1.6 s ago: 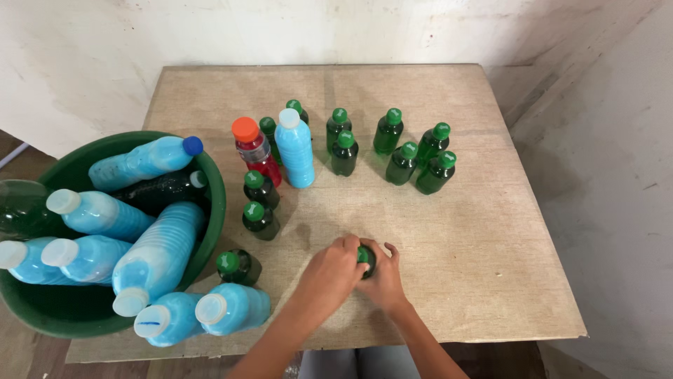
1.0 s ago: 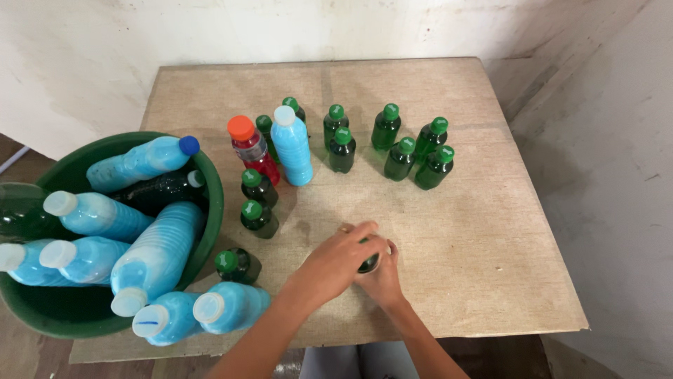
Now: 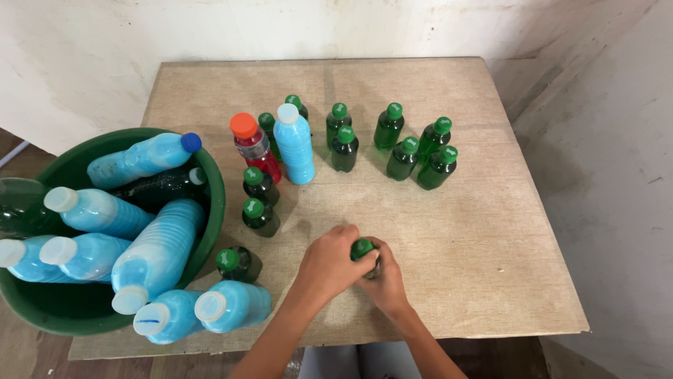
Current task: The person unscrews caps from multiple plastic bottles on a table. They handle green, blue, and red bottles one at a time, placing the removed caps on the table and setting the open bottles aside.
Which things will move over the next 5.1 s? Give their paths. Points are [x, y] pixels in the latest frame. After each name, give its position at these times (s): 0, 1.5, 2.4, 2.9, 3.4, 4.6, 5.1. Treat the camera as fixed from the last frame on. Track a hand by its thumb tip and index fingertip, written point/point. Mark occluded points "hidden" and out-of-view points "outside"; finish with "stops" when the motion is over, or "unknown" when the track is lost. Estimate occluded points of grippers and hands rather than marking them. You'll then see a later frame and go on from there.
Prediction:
small green bottle: [368, 263] [452, 219] stops
green bottle cap: [362, 248] [322, 255] stops
small green bottle: [402, 160] [403, 166] [363, 268] [362, 270] hidden [360, 277] [362, 272]
green bottle cap: [410, 144] [410, 144] [359, 256] hidden hidden hidden hidden
left hand: [371, 256]/[353, 247] [346, 278]/[339, 244] [362, 268]/[361, 248] [371, 266]/[359, 255] [343, 247]/[336, 241] [348, 274]/[350, 262] [359, 281]/[365, 261]
right hand: [347, 275]/[364, 239] [382, 174]/[426, 154] [347, 281]/[356, 242] [338, 289]/[345, 252] [328, 266]/[342, 244] [333, 296]/[341, 260] [336, 288]/[346, 251]

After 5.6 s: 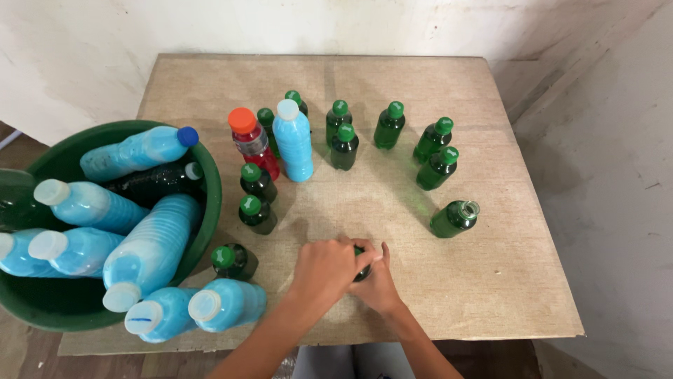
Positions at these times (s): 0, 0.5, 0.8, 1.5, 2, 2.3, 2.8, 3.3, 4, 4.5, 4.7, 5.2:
small green bottle: [362, 268] [361, 269] [356, 266] [455, 257] stops
green bottle cap: [359, 252] [359, 256] [339, 233] [304, 280] [298, 277] [298, 277] [298, 277] [298, 277] [298, 277] [298, 277] [298, 277] hidden
small green bottle: [436, 169] [436, 169] [436, 169] [436, 169] [436, 169] [436, 171] [350, 265] [352, 264] hidden hidden hidden [360, 297]
green bottle cap: [450, 155] [450, 155] [450, 155] [450, 155] [450, 155] [447, 157] [343, 249] [348, 254] hidden hidden hidden hidden
left hand: [373, 262]/[342, 258] [367, 265]/[353, 251] [348, 241]/[338, 226] [309, 289]/[296, 271] [305, 294]/[280, 270] [310, 296]/[295, 274] [339, 269]/[351, 245] [356, 258]/[345, 246] [353, 243]/[348, 235] [367, 255]/[363, 251] [360, 249]/[355, 244] [363, 270]/[369, 258]
right hand: [332, 289]/[346, 250] [332, 284]/[346, 247] [333, 281]/[353, 246] [425, 253]/[487, 247] [387, 205]/[445, 194] [414, 171]/[465, 177] [333, 274]/[349, 239] [330, 284]/[339, 247] [325, 273]/[339, 248] [346, 294]/[345, 258] [331, 284]/[346, 257] [363, 312]/[352, 283]

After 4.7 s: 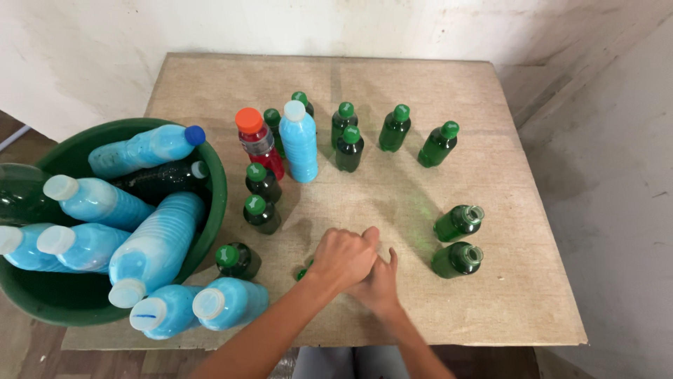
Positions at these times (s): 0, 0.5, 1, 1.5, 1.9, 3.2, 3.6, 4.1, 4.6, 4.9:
small green bottle: hidden [367, 297] [360, 251] [366, 248] hidden hidden hidden [390, 251] [399, 247] [410, 241]
green bottle cap: hidden hidden hidden hidden hidden hidden hidden [311, 236] [303, 259] [303, 259]
left hand: [367, 250]/[362, 245] [370, 270]/[376, 259] [355, 225]/[348, 221] [361, 242]/[363, 231] [375, 247]/[359, 239] [380, 236]/[353, 237] [362, 258]/[378, 246] [324, 238]/[310, 231] [392, 270]/[378, 227] [414, 259]/[409, 218]
right hand: [337, 284]/[352, 258] [370, 313]/[358, 284] [337, 267]/[356, 233] [338, 264]/[357, 230] [345, 261]/[358, 231] [339, 262]/[358, 230] [340, 264]/[360, 233] [364, 251]/[403, 236] [385, 247]/[405, 236] [394, 249]/[422, 232]

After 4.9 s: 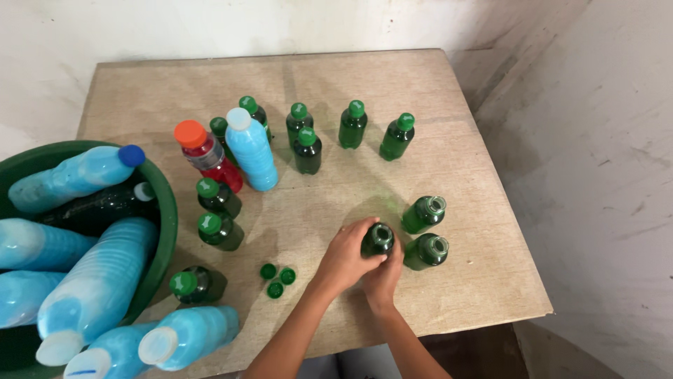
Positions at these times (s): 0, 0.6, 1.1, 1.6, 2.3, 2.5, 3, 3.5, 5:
small green bottle: [376, 241] [390, 228] stops
tall light blue bottle: [251, 152] [251, 152] [278, 180] [344, 263] [345, 263] [354, 261] [348, 266] [346, 258] [338, 257]
white bottle cap: [239, 119] [239, 119] hidden hidden hidden hidden hidden [320, 250] [303, 272]
left hand: [383, 257]/[374, 216] [342, 188]/[339, 157] [285, 167]/[274, 153] [349, 241]/[335, 232] [325, 267]/[334, 253] [340, 264]/[338, 247] [341, 275]/[349, 264] [328, 264]/[321, 242] [305, 251]/[316, 270]
right hand: [364, 248]/[390, 228] [330, 297]/[354, 271] [312, 260]/[328, 226] [324, 279]/[327, 238] [306, 271]/[342, 234] [316, 269]/[347, 234] [310, 271]/[347, 239] [313, 271]/[352, 235] [305, 273]/[342, 233]

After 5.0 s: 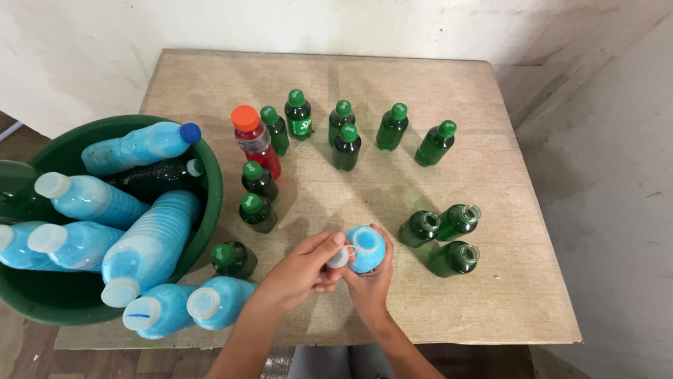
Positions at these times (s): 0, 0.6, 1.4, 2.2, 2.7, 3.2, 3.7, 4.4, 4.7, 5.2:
tall light blue bottle: [365, 251] [359, 251] [361, 260] [357, 249] [358, 251] [420, 164] [464, 169] [459, 173] stops
white bottle cap: [338, 256] hidden hidden hidden hidden hidden hidden [465, 153] stops
small green bottle: [346, 149] [346, 149] [346, 149] [346, 149] [346, 149] [346, 149] [346, 149] [354, 152] [349, 201] [362, 288]
green bottle cap: [348, 133] [348, 133] [348, 133] [348, 133] [348, 133] [348, 133] [348, 133] [353, 172] [355, 190] hidden
left hand: [338, 238]/[347, 258] [356, 276]/[346, 275] [346, 261]/[341, 256] [368, 263]/[348, 259] [372, 268]/[351, 220] [437, 173]/[422, 132] [477, 183]/[470, 136] [359, 147]/[355, 125] [354, 204]/[350, 189] [363, 263]/[366, 253]
right hand: [333, 261]/[372, 228] [344, 257]/[367, 228] [339, 280]/[362, 225] [347, 254]/[372, 224] [333, 275]/[400, 227] [352, 301]/[379, 271] [347, 301]/[360, 269] [352, 286]/[361, 260] [357, 258]/[384, 225] [348, 305]/[344, 280]

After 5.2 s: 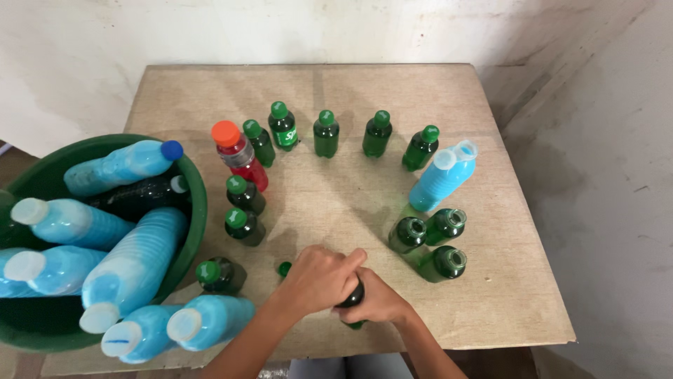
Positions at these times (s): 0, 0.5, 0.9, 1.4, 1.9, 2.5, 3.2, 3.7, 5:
small green bottle: [352, 298] [352, 285] [351, 284] [346, 275] [345, 268] [344, 262] [366, 273] [394, 269] [400, 264]
green bottle cap: hidden hidden hidden [338, 270] [338, 260] [332, 263] [326, 265] [303, 298] hidden
small green bottle: [245, 226] [245, 226] [245, 226] [245, 226] [245, 226] [245, 226] [245, 226] [245, 226] [348, 275]
left hand: [351, 273]/[354, 262] [355, 261]/[345, 251] [349, 266]/[340, 256] [333, 275]/[345, 265] [343, 264]/[337, 248] [346, 241]/[325, 250] [339, 273]/[322, 258] [320, 312]/[312, 299] [348, 251]/[346, 238]
right hand: [339, 315]/[334, 291] [339, 302]/[342, 265] [337, 309]/[338, 273] [327, 286]/[339, 249] [321, 279]/[338, 250] [320, 269]/[340, 238] [345, 284]/[372, 250] [374, 279]/[429, 261] [324, 284]/[345, 249]

